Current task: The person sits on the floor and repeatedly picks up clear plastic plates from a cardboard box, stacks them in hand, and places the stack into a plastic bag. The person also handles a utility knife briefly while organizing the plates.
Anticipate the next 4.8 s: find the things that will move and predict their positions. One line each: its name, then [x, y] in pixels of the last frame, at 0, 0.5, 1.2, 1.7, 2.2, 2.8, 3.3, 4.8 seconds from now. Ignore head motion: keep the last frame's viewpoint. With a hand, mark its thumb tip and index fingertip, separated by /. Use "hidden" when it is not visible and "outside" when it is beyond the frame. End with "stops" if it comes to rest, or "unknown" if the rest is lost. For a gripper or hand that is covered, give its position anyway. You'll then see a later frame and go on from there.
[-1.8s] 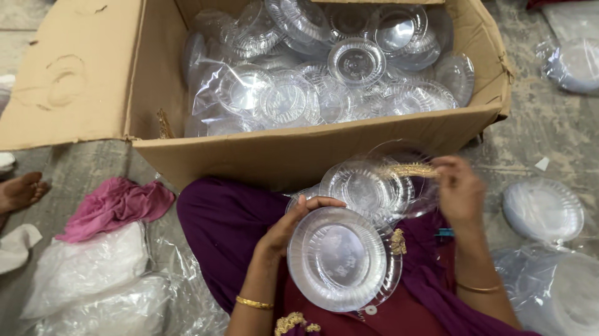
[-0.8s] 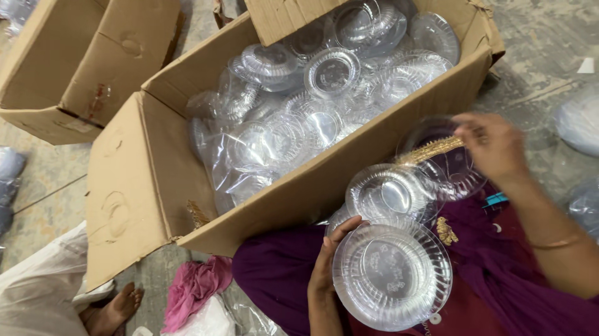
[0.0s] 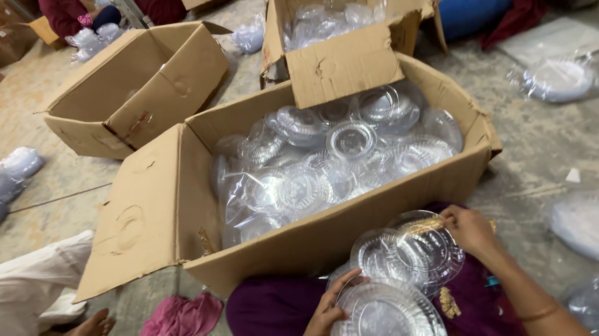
stack of clear plastic plates: [384, 315] [384, 305] [375, 288] [377, 279] [369, 276] [385, 286] [385, 298] [386, 305]
clear plastic plate: hidden hidden [398, 253] [434, 200] hidden hidden hidden hidden
clear plastic plate: hidden hidden hidden hidden [405, 237] [450, 206] hidden hidden
left hand: [344, 315]/[360, 273] [349, 292]/[367, 272] [348, 274]/[376, 271] [349, 264]/[378, 261] [369, 280]/[377, 272] [364, 280]/[372, 263] [364, 282]/[375, 264] [355, 280]/[374, 270]
right hand: [438, 216]/[439, 210] [404, 246]/[406, 222] [413, 231]/[416, 217] [469, 181]/[465, 182] [412, 226]/[417, 202] [469, 193]/[458, 193] [414, 226]/[422, 194] [389, 239]/[393, 231]

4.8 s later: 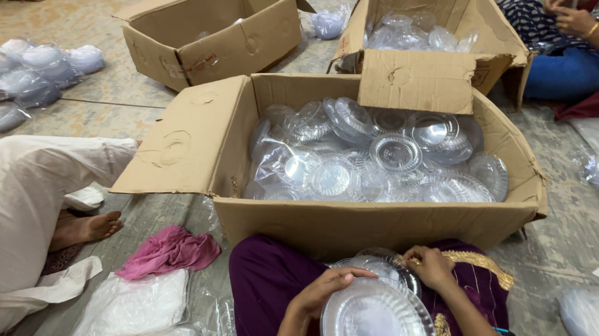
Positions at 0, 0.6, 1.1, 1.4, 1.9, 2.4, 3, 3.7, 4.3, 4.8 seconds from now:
stack of clear plastic plates: [373, 313] [374, 314] [376, 325] [391, 324] outside outside outside outside outside outside
clear plastic plate: [386, 275] [490, 238] hidden hidden hidden hidden hidden hidden hidden hidden
clear plastic plate: hidden hidden hidden hidden [347, 281] [330, 259] [284, 232] hidden hidden hidden
clear plastic plate: hidden hidden hidden hidden hidden hidden hidden [343, 279] [316, 259] hidden
left hand: [353, 278]/[372, 278] [350, 273]/[371, 278] [354, 272]/[375, 264] [359, 249]/[367, 253] [317, 255]/[319, 246] [296, 256]/[298, 250] [251, 249]/[247, 248] [311, 260]/[305, 252] [292, 252]/[291, 251] [336, 271]/[330, 262]
right hand: [393, 257]/[399, 252] [515, 227]/[533, 232] [399, 300]/[399, 279] [408, 306]/[401, 292] [445, 327]/[434, 308] [445, 329]/[436, 306] [444, 330]/[434, 304] [446, 332]/[445, 302] [442, 330]/[437, 300] [436, 333]/[441, 292]

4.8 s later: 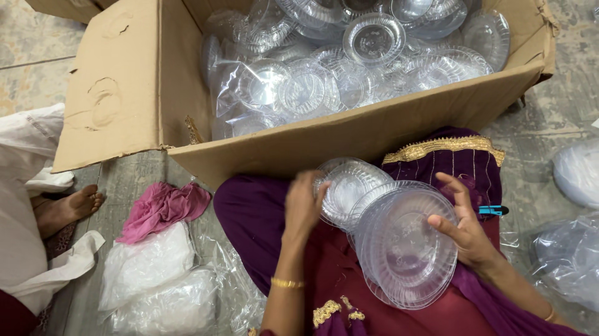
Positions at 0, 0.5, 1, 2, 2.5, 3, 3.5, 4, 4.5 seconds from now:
stack of clear plastic plates: [406, 244] [408, 247] [408, 246] [408, 250] [402, 242] [454, 214] [435, 207] [410, 266] [475, 281]
clear plastic plate: hidden hidden [344, 192] [313, 175] hidden hidden hidden hidden hidden
left hand: [330, 187]/[323, 179] [304, 186]/[308, 178] [310, 181]/[303, 171] [286, 179]/[284, 172] [348, 222]/[352, 208] [425, 226]/[419, 180] [405, 224]/[386, 173] [385, 217]/[414, 202] [462, 217]/[467, 183]
right hand: [432, 220]/[435, 181] [437, 223]/[430, 192] [439, 222]/[432, 194] [442, 230]/[439, 199] [423, 243]/[430, 202] [467, 236]/[507, 198] [452, 222]/[462, 185] [446, 268]/[425, 233] [491, 229]/[473, 197]

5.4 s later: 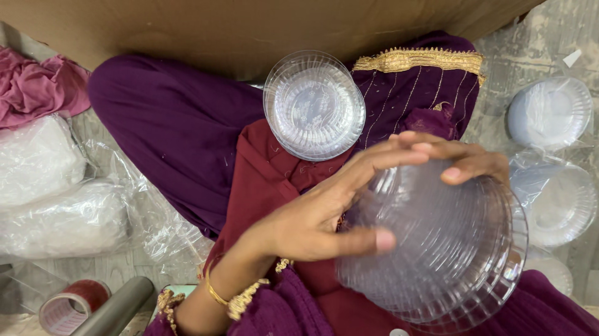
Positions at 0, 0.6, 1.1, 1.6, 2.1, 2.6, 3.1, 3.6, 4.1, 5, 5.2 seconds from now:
stack of clear plastic plates: [433, 238] [435, 233] [434, 236] [429, 230] [430, 228] [430, 228] [424, 225] [422, 222] [420, 223] [425, 220] [426, 220]
left hand: [397, 240]/[411, 162] [390, 198]/[405, 173] [396, 229]/[415, 186] [382, 194]/[395, 176] [378, 189]/[395, 169] [389, 220]/[392, 185] [365, 196]/[389, 163] [375, 221]/[380, 178] [365, 212]/[379, 174] [375, 242]/[383, 163] [371, 238]/[381, 164]
right hand: [479, 222]/[453, 179] [484, 220]/[461, 171] [490, 218]/[466, 173] [478, 214]/[454, 171] [479, 204]/[454, 169] [479, 207]/[451, 167] [475, 202]/[448, 169] [480, 200]/[447, 166] [477, 209]/[445, 171] [478, 209]/[449, 166] [481, 202]/[452, 165]

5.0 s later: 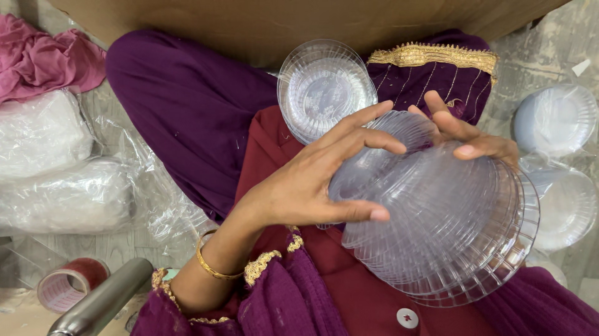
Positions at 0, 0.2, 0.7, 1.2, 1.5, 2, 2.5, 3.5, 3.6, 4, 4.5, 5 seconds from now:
stack of clear plastic plates: [434, 211] [435, 211] [436, 211] [439, 214] [443, 213] [444, 211] [434, 205] [417, 205] [417, 205] [414, 203] stops
left hand: [383, 230]/[394, 153] [380, 226]/[393, 154] [376, 215]/[402, 157] [383, 230]/[407, 167] [382, 198]/[408, 169] [374, 194]/[403, 171] [390, 232]/[395, 184] [360, 197]/[371, 171] [359, 196]/[371, 170] [351, 181]/[373, 168] [378, 223]/[372, 176] [378, 227]/[387, 168]
right hand: [487, 202]/[461, 159] [490, 197]/[463, 159] [486, 200]/[464, 160] [494, 214]/[465, 162] [492, 211]/[466, 157] [498, 200]/[469, 149] [492, 185]/[461, 138] [471, 170]/[437, 141] [474, 171]/[438, 143] [473, 173]/[437, 146] [470, 172]/[439, 141] [473, 173]/[441, 137]

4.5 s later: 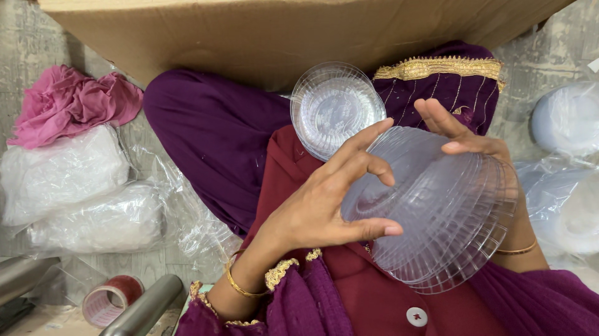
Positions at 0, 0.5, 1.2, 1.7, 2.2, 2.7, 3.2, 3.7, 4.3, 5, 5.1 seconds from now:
stack of clear plastic plates: [429, 207] [429, 205] [432, 207] [430, 204] [429, 203] [428, 202] [428, 202] [423, 200] [413, 194] [405, 190] [405, 189]
left hand: [393, 230]/[384, 184] [394, 234]/[398, 176] [398, 243]/[394, 195] [393, 231]/[396, 197] [381, 208]/[397, 196] [388, 226]/[391, 197] [390, 232]/[400, 199] [388, 227]/[399, 192] [385, 222]/[394, 183] [387, 222]/[388, 193] [382, 217]/[386, 191]
right hand: [482, 175]/[449, 148] [486, 177]/[450, 144] [485, 178]/[452, 150] [485, 174]/[446, 141] [487, 174]/[444, 139] [489, 182]/[446, 137] [482, 184]/[445, 139] [475, 189]/[443, 140] [467, 186]/[434, 139] [462, 183]/[429, 137] [463, 183]/[429, 136]

